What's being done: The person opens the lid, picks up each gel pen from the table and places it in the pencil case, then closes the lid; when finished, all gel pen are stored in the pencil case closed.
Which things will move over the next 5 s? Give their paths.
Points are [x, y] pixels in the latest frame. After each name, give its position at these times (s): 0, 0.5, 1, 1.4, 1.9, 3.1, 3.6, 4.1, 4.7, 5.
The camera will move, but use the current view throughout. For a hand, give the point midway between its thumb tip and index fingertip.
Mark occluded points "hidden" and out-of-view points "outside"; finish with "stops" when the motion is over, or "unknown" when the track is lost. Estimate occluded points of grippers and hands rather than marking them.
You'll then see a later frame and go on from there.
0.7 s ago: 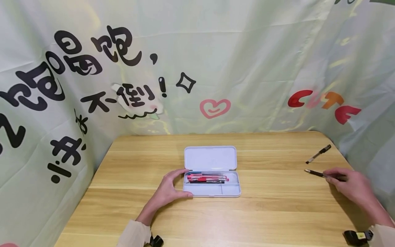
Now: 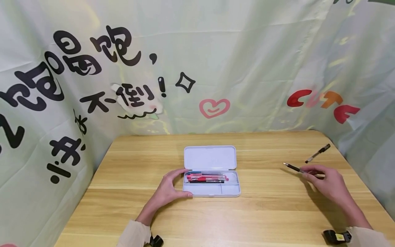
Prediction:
black retractable gel pen: [304, 172] [279, 166] [256, 163] [236, 164] [216, 168] [212, 173] stops
right hand: [307, 172] [282, 167] [258, 164] [239, 165] [220, 170] [217, 174] [235, 158] [279, 140] [324, 142] [325, 149]

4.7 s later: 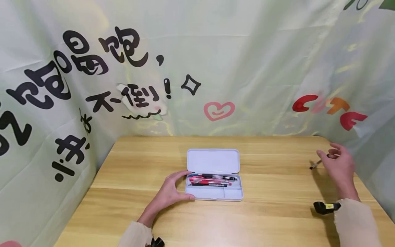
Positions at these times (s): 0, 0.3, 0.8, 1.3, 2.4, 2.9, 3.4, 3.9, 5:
black capped gel pen: [321, 161] [322, 160] [316, 157] [303, 153] [265, 153] [238, 162] [216, 176] [212, 182] [214, 183]
right hand: [328, 148] [329, 155] [323, 162] [310, 157] [273, 156] [248, 167] [226, 179] [221, 184] [244, 163]

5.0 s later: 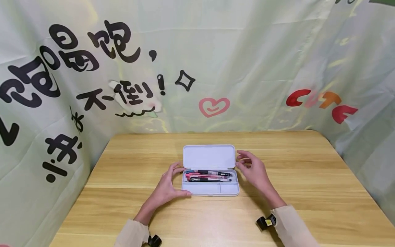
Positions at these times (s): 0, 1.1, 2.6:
pale lavender pencil case: [210, 170] [210, 176] [211, 181]
right hand: [240, 159] [241, 165] [238, 180]

